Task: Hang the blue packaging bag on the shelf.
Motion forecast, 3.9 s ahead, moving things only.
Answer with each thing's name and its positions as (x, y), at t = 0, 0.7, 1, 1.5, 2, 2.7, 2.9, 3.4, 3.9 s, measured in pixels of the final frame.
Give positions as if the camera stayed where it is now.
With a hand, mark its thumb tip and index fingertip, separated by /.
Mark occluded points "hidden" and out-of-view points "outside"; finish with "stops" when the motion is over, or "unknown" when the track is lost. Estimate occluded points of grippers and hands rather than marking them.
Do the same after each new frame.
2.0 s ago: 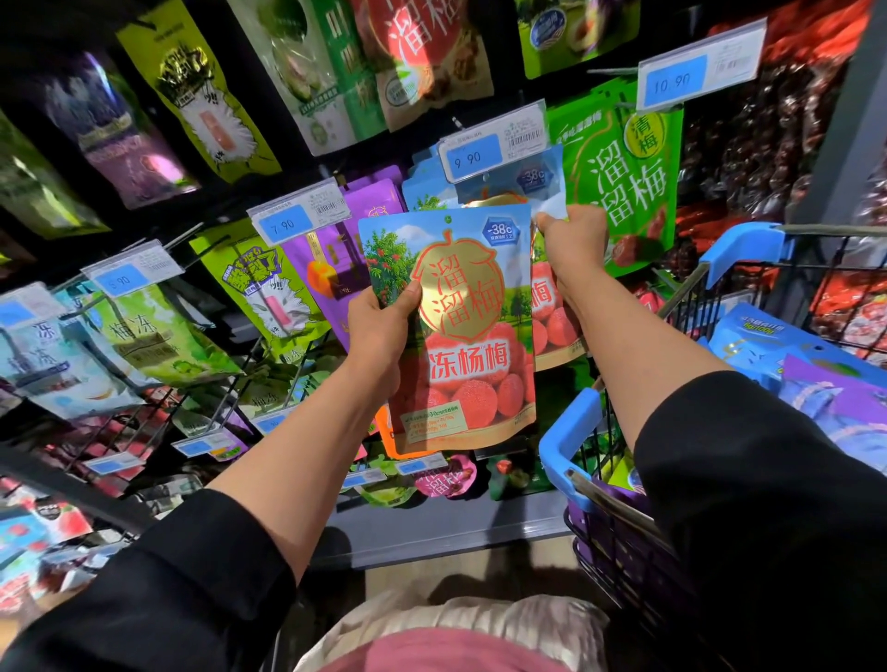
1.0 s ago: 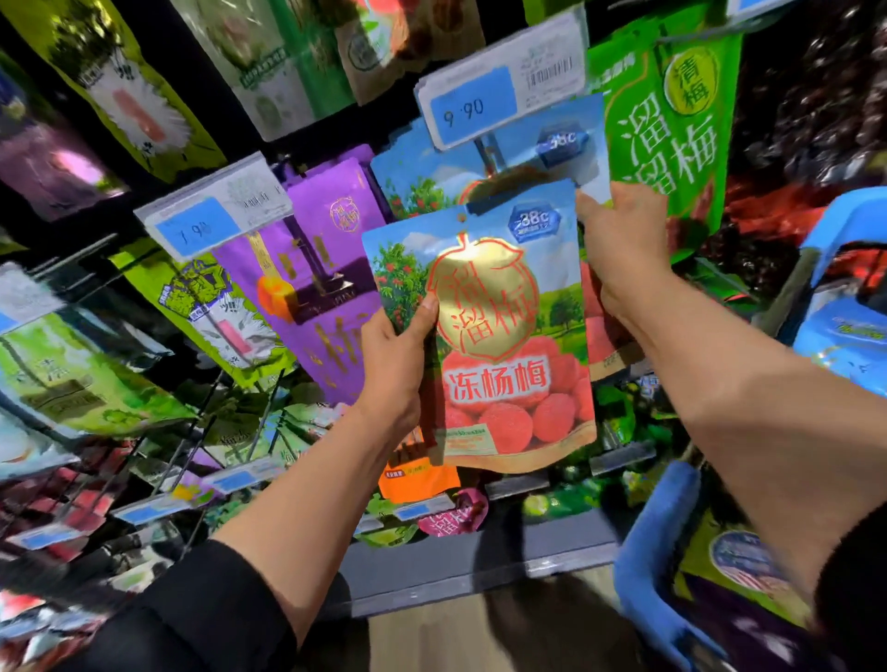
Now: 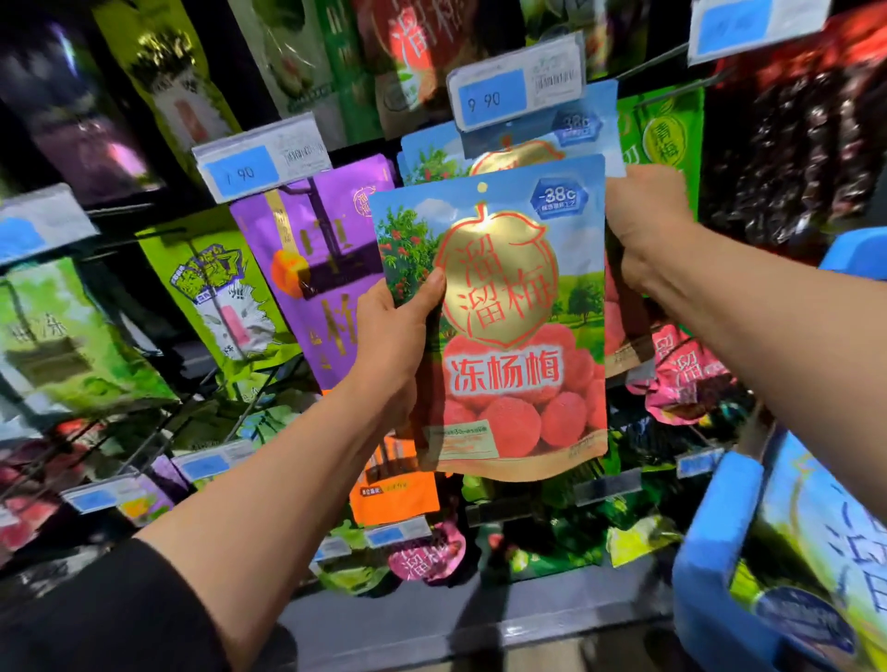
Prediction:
blue bayberry snack bag: (538, 229) (526, 244) (508, 228) hidden hidden hidden hidden hidden hidden
blue bayberry snack bag: (498, 319) (482, 315) (470, 306) (517, 251) (512, 250) (504, 244) stops
left hand: (442, 275)/(450, 264) (426, 268)/(433, 259) (419, 262)/(428, 254) (457, 215)/(399, 119) (434, 195)/(463, 102) (631, 247)/(627, 179) outside outside outside
right hand: (560, 180)/(582, 190) (585, 193)/(591, 192) (564, 106)/(579, 143) (527, 158)/(547, 140) (523, 160)/(551, 143) (776, 198)/(783, 196) outside unknown

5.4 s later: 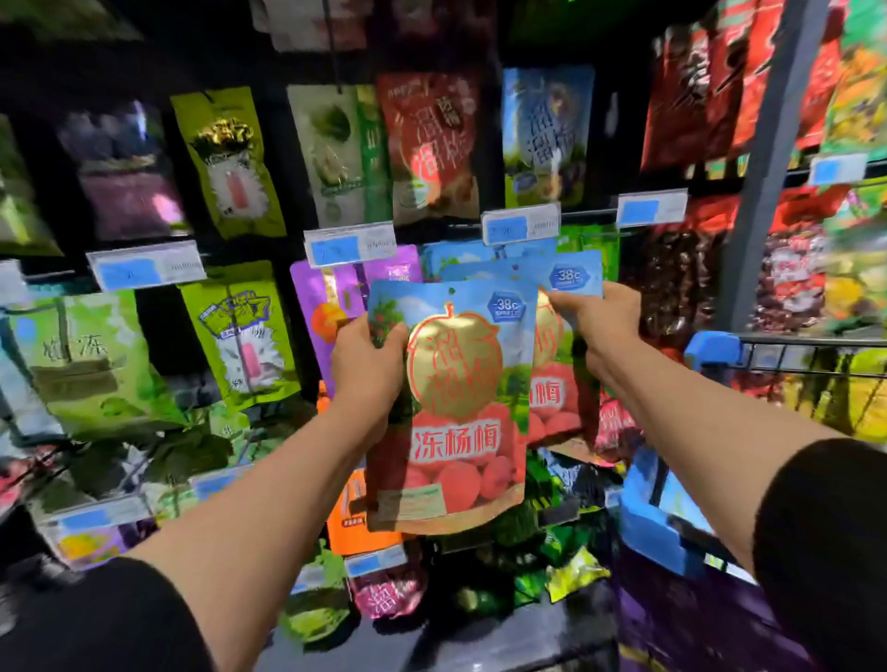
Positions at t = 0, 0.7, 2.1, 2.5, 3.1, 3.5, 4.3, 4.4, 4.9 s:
blue bayberry snack bag: (549, 349) (513, 305) (503, 310) (519, 311) hidden hidden hidden hidden hidden
blue bayberry snack bag: (450, 405) (484, 396) (469, 393) (483, 364) (519, 340) (516, 343) (512, 337) (512, 337) (494, 333)
left hand: (408, 322)/(405, 321) (449, 325)/(452, 328) (433, 322)/(441, 319) (440, 303)/(444, 298) (474, 270)/(487, 223) (470, 273)/(493, 228) (464, 273)/(491, 230) (470, 282)/(490, 232) (478, 310)/(489, 239)
right hand: (541, 301)/(554, 280) (528, 270)/(540, 262) (528, 266)/(534, 261) (550, 223)/(549, 256) (525, 281)/(525, 267) (519, 278)/(526, 271) (518, 270)/(534, 263) (518, 271)/(535, 265) (495, 328)/(563, 256)

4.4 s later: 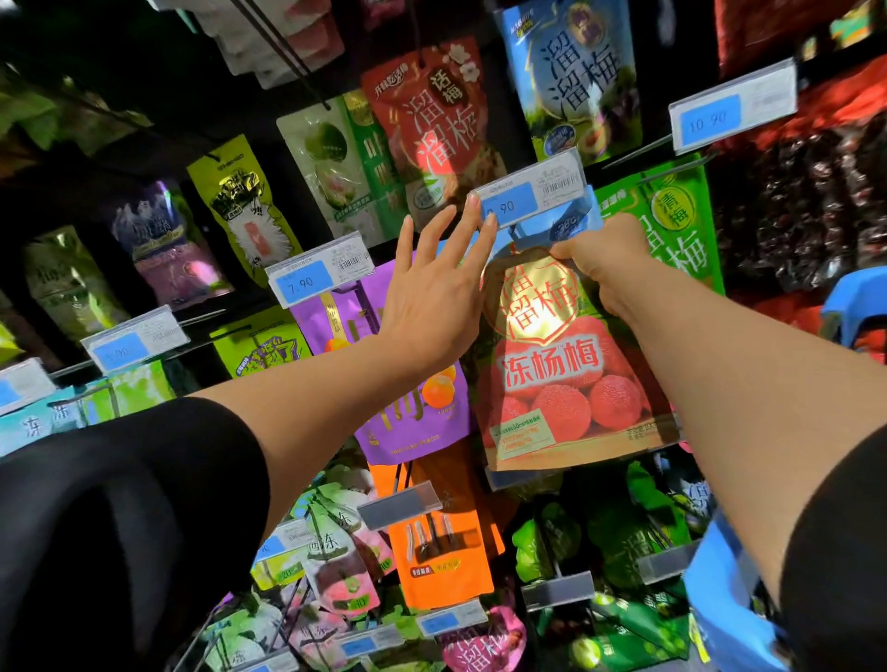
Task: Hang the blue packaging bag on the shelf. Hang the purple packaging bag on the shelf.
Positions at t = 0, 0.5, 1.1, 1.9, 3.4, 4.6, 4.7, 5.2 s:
blue bayberry snack bag: (560, 337) (535, 336) (535, 336) (535, 336) hidden hidden hidden hidden
purple plum jelly bag: hidden hidden outside outside (171, 46) outside outside outside
purple plum jelly bag: hidden hidden hidden hidden (139, 168) outside outside outside
left hand: (474, 281)/(486, 211) (494, 315)/(488, 220) (676, 347)/(640, 300) outside (131, 113)/(153, 119) outside outside outside
right hand: (545, 251)/(572, 238) (529, 331)/(606, 216) (761, 295)/(806, 261) outside outside outside outside outside

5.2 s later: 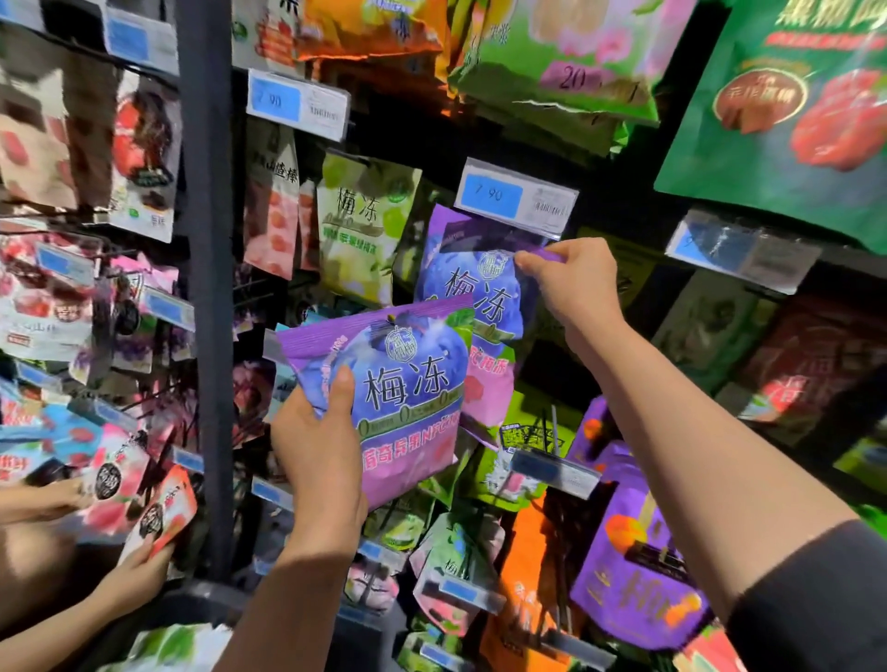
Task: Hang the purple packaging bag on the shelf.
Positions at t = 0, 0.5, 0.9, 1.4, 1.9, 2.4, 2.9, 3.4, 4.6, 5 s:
purple plum jelly bag: (475, 316) (478, 312) (476, 302) (492, 291) (492, 291) hidden hidden hidden hidden hidden
purple plum jelly bag: (388, 398) (378, 398) (395, 395) (447, 395) (479, 339) (470, 320) (476, 311) (475, 299) hidden hidden
left hand: (347, 365)/(351, 382) (334, 365)/(337, 382) (346, 362)/(347, 376) (416, 341)/(407, 353) (437, 259)/(401, 198) (436, 254)/(467, 176) (446, 249)/(467, 174) (443, 262)/(465, 174) outside outside
right hand: (517, 249)/(523, 272) (518, 250)/(533, 281) (525, 245)/(531, 270) (481, 329)/(484, 313) (522, 276)/(523, 271) (513, 263)/(512, 258) (519, 256)/(515, 244) (512, 247)/(530, 247) outside unknown

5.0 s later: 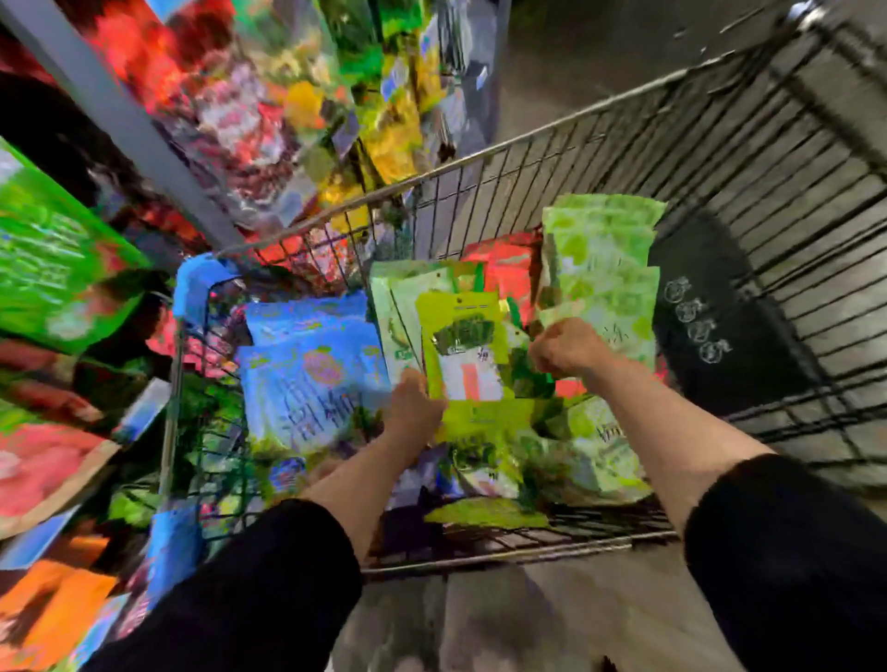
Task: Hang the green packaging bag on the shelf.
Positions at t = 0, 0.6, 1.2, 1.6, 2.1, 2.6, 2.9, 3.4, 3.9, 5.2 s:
lime green plum slice bag: (464, 353) (475, 345) (346, 335) (325, 335) outside hidden hidden hidden hidden hidden
lime green plum slice bag: (482, 446) (482, 446) (473, 441) (450, 396) outside hidden hidden hidden hidden hidden
left hand: (441, 403)/(434, 398) (476, 372)/(455, 372) (335, 354)/(327, 357) (304, 352)/(309, 360) outside unknown
right hand: (530, 356)/(538, 368) (515, 367)/(509, 357) (469, 448)/(473, 418) (446, 356)/(457, 368) outside unknown

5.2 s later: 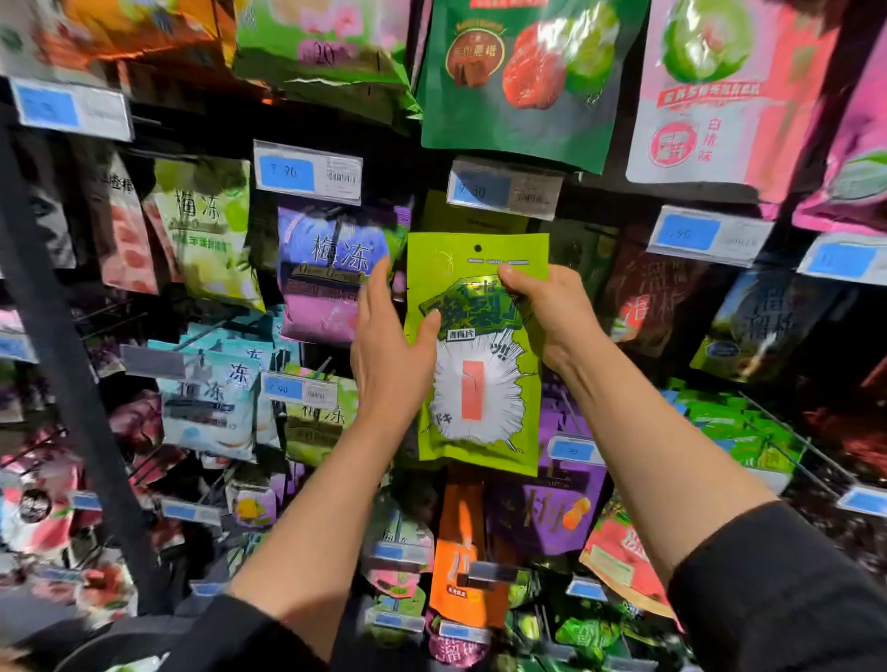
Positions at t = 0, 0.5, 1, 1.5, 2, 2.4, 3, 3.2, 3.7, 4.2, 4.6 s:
lime green plum slice bag: (478, 352) (463, 305) (465, 307) (478, 286) hidden hidden hidden hidden hidden hidden hidden
left hand: (438, 312)/(393, 259) (429, 252)/(452, 176) (425, 259)/(451, 180) (499, 325)/(493, 260) outside outside outside outside outside outside outside
right hand: (494, 276)/(492, 272) (489, 238)/(487, 236) (501, 249)/(512, 246) (558, 325)/(558, 328) outside outside outside outside outside outside outside

